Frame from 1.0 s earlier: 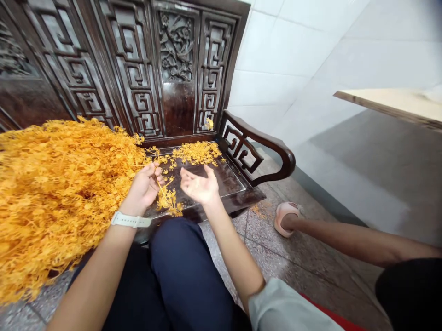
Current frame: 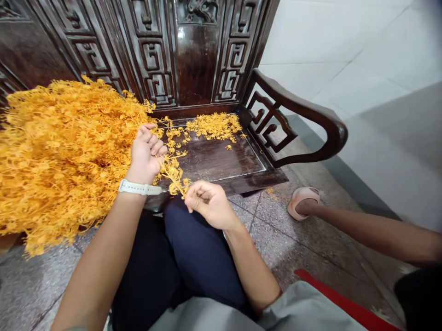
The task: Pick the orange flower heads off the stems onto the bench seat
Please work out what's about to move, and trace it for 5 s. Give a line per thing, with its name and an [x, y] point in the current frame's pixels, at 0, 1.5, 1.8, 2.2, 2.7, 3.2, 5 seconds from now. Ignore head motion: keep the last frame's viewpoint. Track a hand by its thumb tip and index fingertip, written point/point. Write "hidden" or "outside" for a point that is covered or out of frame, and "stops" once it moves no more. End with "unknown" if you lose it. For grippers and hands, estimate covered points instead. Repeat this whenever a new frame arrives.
orange flower stem: [171, 173] [164, 169] [166, 168] [175, 173] [181, 171] [161, 168] [160, 168]
left hand: [152, 124]/[153, 131] [142, 129]/[142, 136] [147, 128]/[149, 135] [160, 132]/[164, 139] [166, 132]/[169, 139] [144, 132]/[148, 135] [136, 127]/[139, 134]
right hand: [184, 199]/[190, 199] [172, 300]/[180, 321] unknown

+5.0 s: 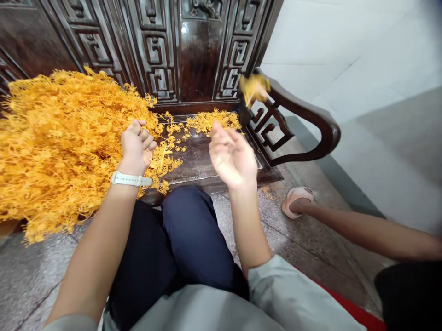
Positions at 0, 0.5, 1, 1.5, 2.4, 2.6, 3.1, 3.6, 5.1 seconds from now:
orange flower stem: [161, 161] [178, 170] [178, 169] [167, 158] [172, 161] [171, 165] [154, 169] [158, 158] [176, 147]
left hand: [139, 120]/[142, 127] [161, 118]/[165, 130] [163, 120]/[167, 132] [142, 126]/[144, 126] [132, 116]/[149, 122] [143, 118]/[157, 123] [119, 121]/[122, 125] [134, 121]/[136, 128] [177, 149]/[166, 156]

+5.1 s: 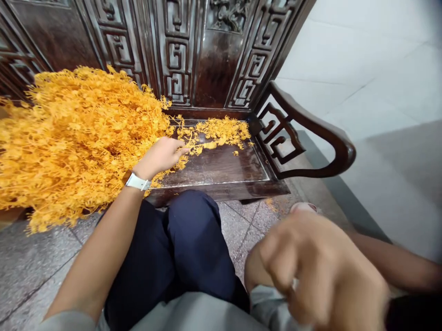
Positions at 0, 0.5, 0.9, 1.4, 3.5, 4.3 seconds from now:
orange flower stem: [189, 148] [203, 157] [202, 158] [192, 149] [203, 161] [203, 159]
left hand: [190, 150]/[178, 156] [199, 152]/[188, 161] [196, 153]/[189, 161] [184, 145]/[180, 152] [195, 160]/[190, 166] [194, 158]/[188, 161]

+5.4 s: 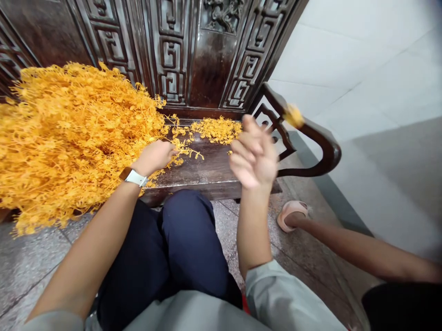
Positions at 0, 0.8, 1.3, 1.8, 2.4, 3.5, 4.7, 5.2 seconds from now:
orange flower stem: [183, 150] [200, 164] [202, 176] [182, 153] [184, 155] [201, 164] [179, 149] [194, 154]
left hand: [175, 153]/[170, 158] [208, 159]/[200, 176] [206, 163]/[191, 173] [178, 148]/[173, 159] [183, 154]/[178, 161] [205, 159]/[195, 169] [175, 134]/[177, 144] [193, 139]/[192, 150]
right hand: [256, 145]/[261, 141] [213, 160]/[213, 154] [211, 187]/[217, 200] unknown

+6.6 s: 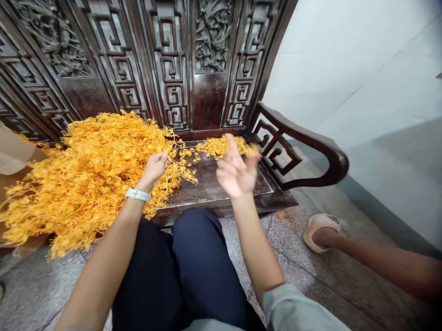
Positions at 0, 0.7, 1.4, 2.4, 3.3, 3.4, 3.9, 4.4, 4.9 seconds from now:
orange flower stem: [177, 167] [197, 180] [191, 166] [194, 175] [185, 167] [185, 167] [207, 176] [221, 186] [219, 196]
left hand: [170, 153]/[170, 162] [201, 165]/[199, 177] [186, 156]/[186, 164] [201, 159]/[196, 163] [188, 151]/[183, 161] [190, 154]/[184, 164] [208, 166]/[203, 174] [224, 191]/[220, 193] [219, 199]/[207, 202]
right hand: [229, 157]/[213, 167] [205, 181]/[205, 182] unknown

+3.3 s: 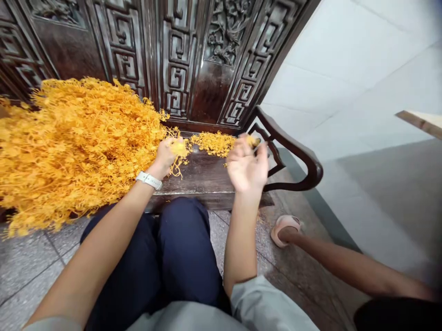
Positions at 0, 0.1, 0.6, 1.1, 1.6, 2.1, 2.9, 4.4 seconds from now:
orange flower stem: [180, 154] [180, 154] [201, 166] [214, 177] [209, 187] [215, 200] [203, 192] [187, 149]
left hand: [185, 137]/[178, 146] [186, 141]/[179, 150] [204, 156]/[197, 163] [217, 182]/[212, 184] [210, 189]/[197, 191] [211, 199]/[204, 200] [195, 181]/[189, 183] [186, 144]/[182, 156]
right hand: [280, 159]/[236, 148] [264, 145]/[232, 144] [221, 162]/[219, 168] [235, 166]/[239, 168] [227, 169]/[232, 165] [219, 163]/[223, 162] [236, 155]/[234, 152] [234, 164]/[233, 161]

